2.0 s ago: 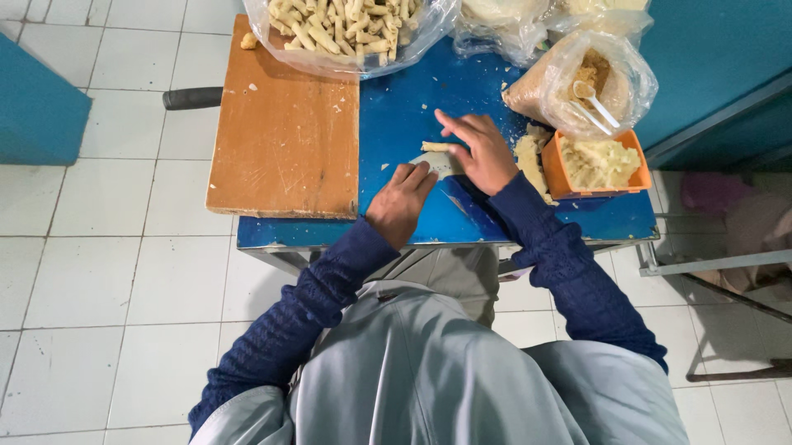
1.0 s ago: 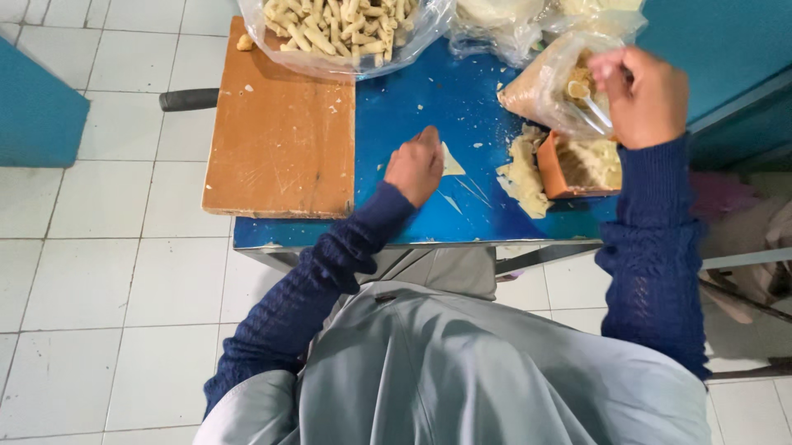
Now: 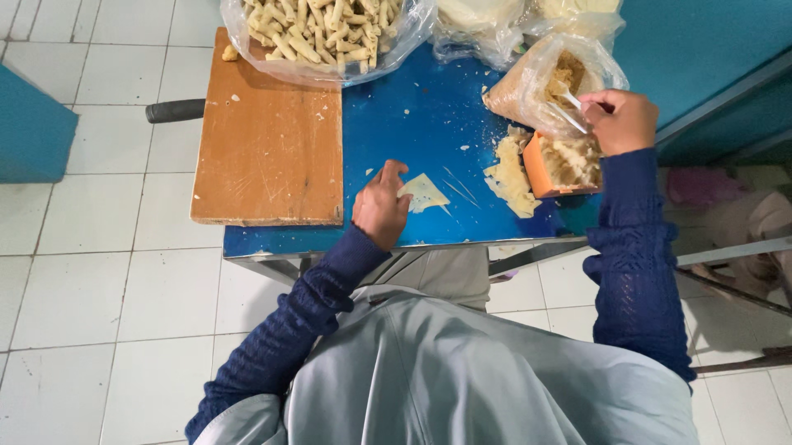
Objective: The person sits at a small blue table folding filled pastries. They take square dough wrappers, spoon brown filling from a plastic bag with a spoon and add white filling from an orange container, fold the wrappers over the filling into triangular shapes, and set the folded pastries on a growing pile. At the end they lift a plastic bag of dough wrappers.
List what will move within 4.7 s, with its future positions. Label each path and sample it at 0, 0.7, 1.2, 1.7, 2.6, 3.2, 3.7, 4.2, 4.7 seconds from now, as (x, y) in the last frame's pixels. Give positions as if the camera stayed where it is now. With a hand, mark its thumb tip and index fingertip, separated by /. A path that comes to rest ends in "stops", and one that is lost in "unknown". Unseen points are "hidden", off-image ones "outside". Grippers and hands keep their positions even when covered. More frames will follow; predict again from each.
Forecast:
white plastic spoon: (573, 100) (462, 182) (439, 194) (563, 123) (575, 97) stops
left hand: (406, 196)/(402, 167) (396, 196)/(393, 165) (407, 193)/(406, 163) (414, 202)/(414, 167) (424, 215)/(434, 192) (421, 215)/(420, 191) (421, 184)/(420, 183) (416, 188)/(416, 183) (415, 179)/(412, 180)
right hand: (585, 103)/(584, 95) (490, 192)/(479, 184) (474, 200)/(465, 193) (590, 147)/(583, 139) (453, 199)/(456, 196) (436, 194)/(435, 190) (433, 189)/(431, 184) (425, 194)/(430, 187) (426, 191)/(434, 180)

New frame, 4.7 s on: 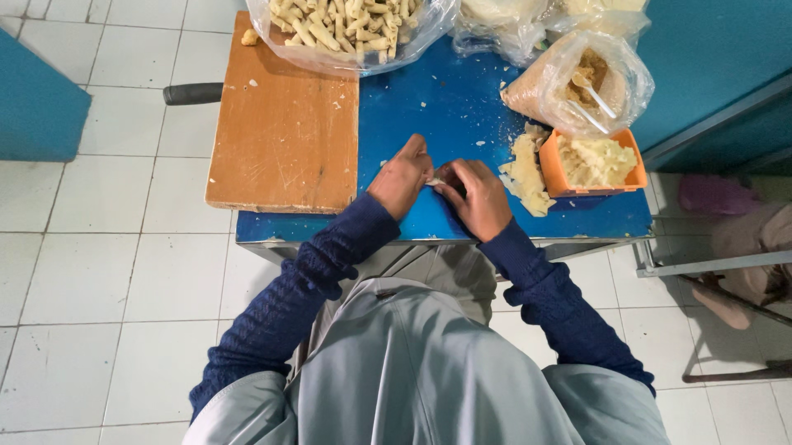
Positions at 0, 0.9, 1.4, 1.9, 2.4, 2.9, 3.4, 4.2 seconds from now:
dough wrapper piece: (434, 180) (436, 173) (429, 163) hidden hidden hidden hidden hidden
large loose bag of dough wrappers: (599, 12) (599, 12) (599, 12) (599, 12) (599, 12) (599, 12) outside outside
left hand: (426, 174)/(423, 175) (428, 170)/(427, 169) (414, 180)/(417, 161) (413, 183)/(411, 156) (442, 196)/(449, 192) (432, 219)/(433, 205) (421, 230)/(424, 216) (414, 234)/(417, 220)
right hand: (436, 186)/(445, 175) (460, 186)/(444, 164) (454, 178)/(439, 158) (442, 45)/(424, 22) (524, 35)/(519, 26) outside (595, 9)/(618, 41) (599, 0)/(612, 8)

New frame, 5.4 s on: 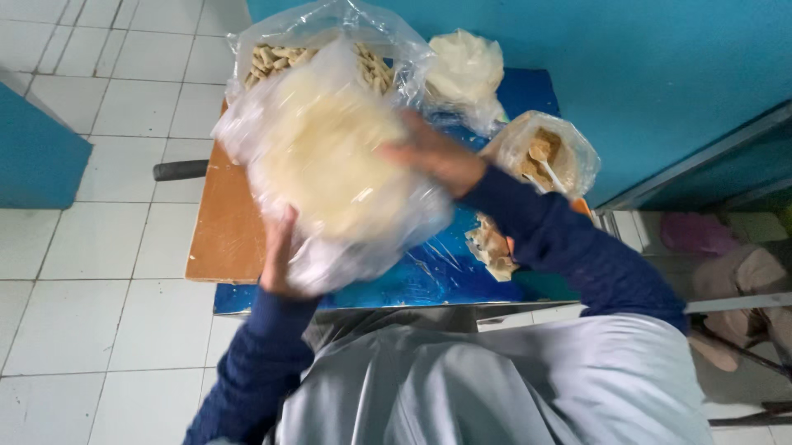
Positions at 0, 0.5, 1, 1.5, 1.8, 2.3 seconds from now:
large loose bag of dough wrappers: (337, 161) (178, 199) (61, 254) (195, 219) (369, 181) (423, 183)
smaller bag of stacked dough wrappers: (463, 72) (470, 67) (506, 73) (539, 76) (524, 80) (524, 80)
left hand: (274, 209)/(280, 165) (147, 273)/(163, 246) (89, 303)/(105, 274) (181, 271)/(192, 244) (321, 225)/(327, 197) (369, 170)/(386, 153)
right hand: (403, 147)/(394, 112) (432, 88)/(433, 57) (473, 74)/(482, 54) (472, 65)/(473, 28) (487, 214)/(466, 157) (516, 223)/(519, 165)

